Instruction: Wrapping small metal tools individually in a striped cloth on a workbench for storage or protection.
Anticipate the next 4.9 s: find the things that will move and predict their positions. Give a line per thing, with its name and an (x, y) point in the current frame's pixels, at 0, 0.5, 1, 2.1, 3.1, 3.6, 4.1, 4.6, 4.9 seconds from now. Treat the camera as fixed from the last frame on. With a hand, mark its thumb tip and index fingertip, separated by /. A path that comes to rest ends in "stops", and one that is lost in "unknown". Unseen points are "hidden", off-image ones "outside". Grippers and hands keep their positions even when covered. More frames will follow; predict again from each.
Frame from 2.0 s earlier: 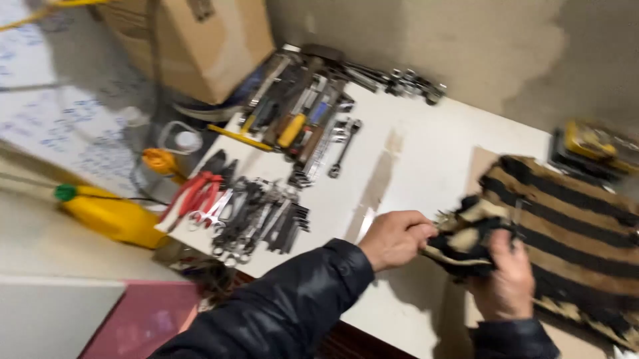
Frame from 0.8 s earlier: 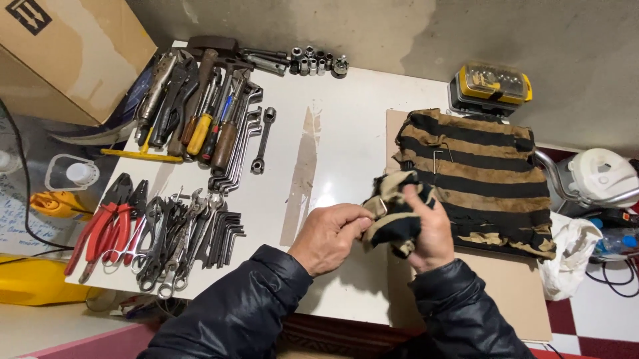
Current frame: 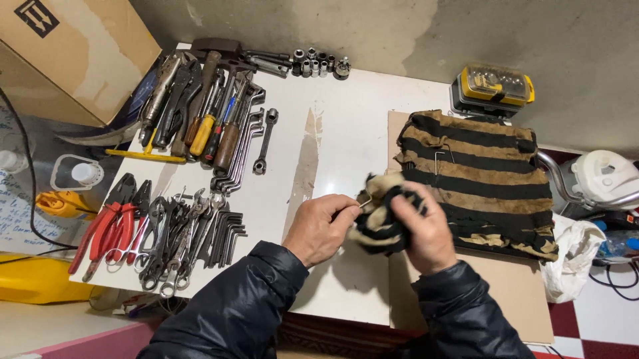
black and tan striped rag: (385, 213) (380, 221) (388, 218) (373, 234) (374, 238) (368, 239) (373, 212) (372, 208) (359, 225)
left hand: (356, 207)/(362, 209) (357, 205)/(362, 207) (368, 228)/(372, 231) (356, 211)/(353, 212) (367, 219)/(365, 223) (365, 217)/(363, 223) (355, 212)/(357, 218) (358, 213)/(359, 210) (363, 216)/(364, 213)
right hand: (383, 186)/(384, 175) (392, 195)/(393, 203) (390, 189)/(392, 198) (368, 207)/(374, 212) (376, 209)/(371, 204) (371, 207)/(368, 208) (389, 199)/(380, 191) (402, 189)/(392, 179) (371, 208)/(370, 200)

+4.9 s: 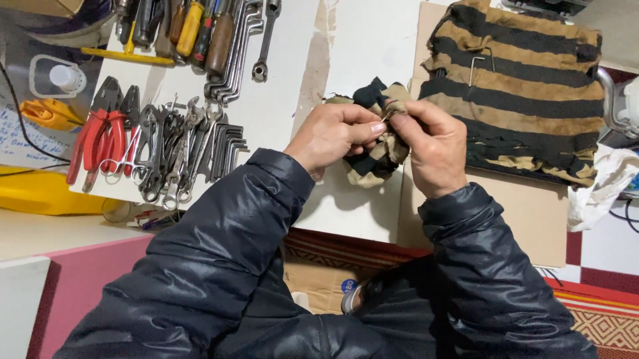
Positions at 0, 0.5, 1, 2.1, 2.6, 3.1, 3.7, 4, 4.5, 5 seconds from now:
black and tan striped rag: (377, 135) (383, 106) (401, 114) (389, 125) (395, 139) (384, 134) (385, 133) (385, 142) stops
small steel hex key: (384, 119) (382, 118) (380, 101) (386, 126) (392, 122) (389, 127) (395, 120) (393, 125) (392, 124) (398, 97)
left hand: (382, 124)/(383, 122) (382, 125)/(381, 121) (375, 116)/(379, 116) (381, 133)/(383, 121) (387, 131)/(389, 118) (391, 135)/(389, 122) (389, 128)/(386, 126) (386, 124)/(388, 121) (384, 127)/(384, 124) (384, 117)/(382, 117)
right hand: (393, 115)/(392, 104) (391, 114)/(397, 101) (430, 99)/(438, 93) (406, 115)/(412, 108) (423, 108)/(424, 106) (397, 115)/(406, 106) (411, 106)/(411, 99) (404, 110)/(400, 115) (398, 108)/(400, 110) (390, 107)/(396, 106)

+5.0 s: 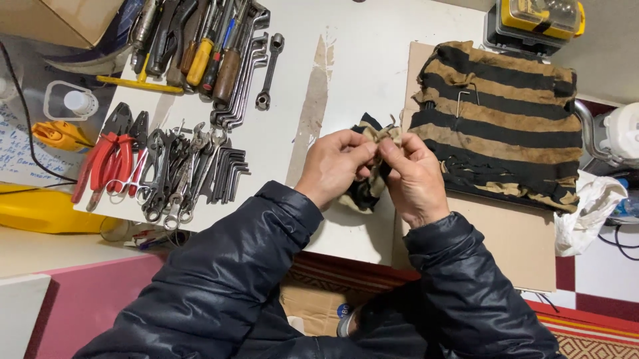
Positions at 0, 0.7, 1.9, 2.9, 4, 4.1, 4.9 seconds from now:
black and tan striped rag: (371, 168) (370, 149) (378, 165) (378, 166) (365, 170) (365, 174) (366, 175)
small steel hex key: (387, 130) (359, 105) (385, 152) (383, 151) hidden hidden (371, 153)
left hand: (375, 147)/(373, 147) (352, 125)/(352, 129) (379, 161)/(381, 158) (377, 155)/(381, 157) (364, 131)/(367, 121) (368, 138)/(376, 134) (368, 155)/(372, 142)
right hand: (380, 139)/(386, 138) (435, 122)/(408, 118) (394, 141)/(396, 131) (391, 143)/(392, 134) (389, 160)/(389, 154) (382, 166)/(386, 157) (371, 162)/(371, 154)

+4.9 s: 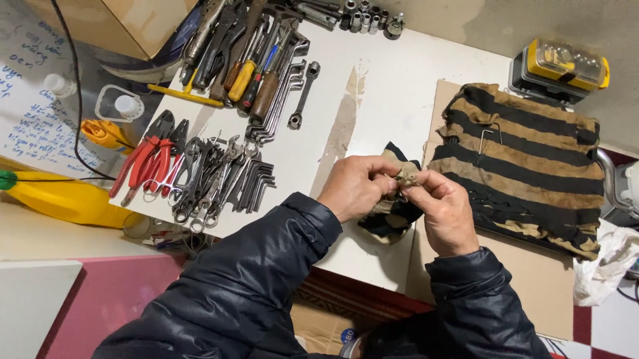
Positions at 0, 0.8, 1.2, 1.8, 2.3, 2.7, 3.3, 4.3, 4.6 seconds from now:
left hand: (394, 181)/(399, 169) (384, 168)/(387, 160) (391, 178)/(400, 170) (393, 187)/(396, 183) (395, 183)/(395, 180) (385, 166)/(389, 164) (379, 166)/(380, 159) (385, 169)/(388, 162) (378, 174)/(378, 168)
right hand: (398, 187)/(398, 180) (404, 187)/(405, 183) (406, 188)/(404, 185) (405, 185)/(403, 179) (411, 191)/(404, 180) (417, 186)/(412, 179) (406, 185)/(400, 180) stops

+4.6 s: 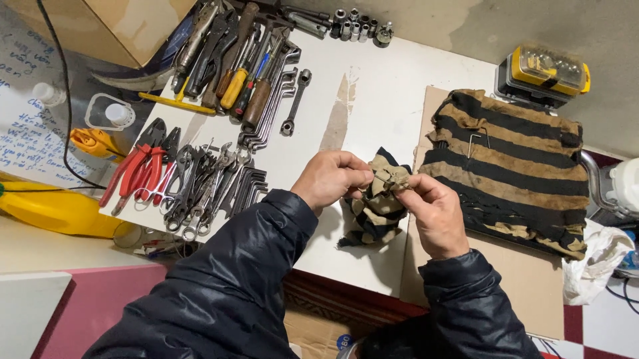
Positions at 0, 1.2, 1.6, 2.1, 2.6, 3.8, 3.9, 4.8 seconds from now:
small steel hex key: (381, 179) (349, 162) (272, 184) hidden hidden hidden hidden (258, 201)
small silver hex key: (470, 145) (470, 145) (470, 145) (470, 145) (470, 145) (473, 144) (472, 143) (401, 143)
left hand: (371, 178)/(371, 173) (338, 158)/(338, 153) (271, 165)/(275, 169) (263, 183)/(258, 179) (266, 183)/(264, 187) (326, 172)/(311, 170) (339, 172)/(325, 173) (397, 157)/(393, 148)
right hand: (394, 192)/(391, 188) (414, 187)/(413, 179) (402, 190)/(405, 188) (401, 191)/(403, 187) (429, 181)/(431, 167) (467, 156)/(472, 159) (469, 157)/(471, 159) (415, 160)/(415, 163)

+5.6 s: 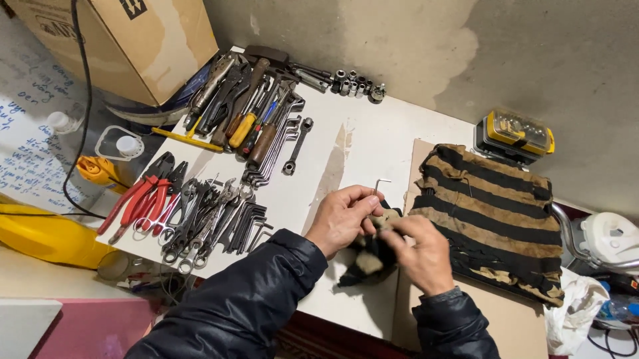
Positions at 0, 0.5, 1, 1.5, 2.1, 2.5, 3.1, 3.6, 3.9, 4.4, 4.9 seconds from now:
black and tan striped rag: (371, 251) (386, 208) (401, 219) (397, 259) (378, 245) (372, 239) (372, 240) (382, 223) (392, 230) (388, 239) (386, 242)
small silver hex key: (377, 186) (386, 200) (394, 214) (400, 225) (385, 211) (376, 202) (369, 191) (355, 179) (361, 188) (372, 203) (384, 220)
left hand: (375, 198)/(381, 198) (392, 226)/(402, 228) (383, 221)/(392, 224) (391, 228)/(396, 233) (381, 216)/(388, 216) (372, 209)/(377, 210) (364, 200)/(371, 201) (350, 187)/(357, 189) (373, 213)/(378, 214) (377, 220)/(384, 223) (378, 222)/(385, 226)
right hand: (382, 233)/(386, 225) (407, 213)/(410, 197) (434, 216)/(426, 217) (411, 220)/(406, 220) (412, 217)/(402, 231) (417, 216)/(413, 201) (391, 226)/(395, 213) (434, 222)/(427, 202) (424, 216)/(420, 204) (405, 228)/(404, 213) (400, 224)/(402, 213)

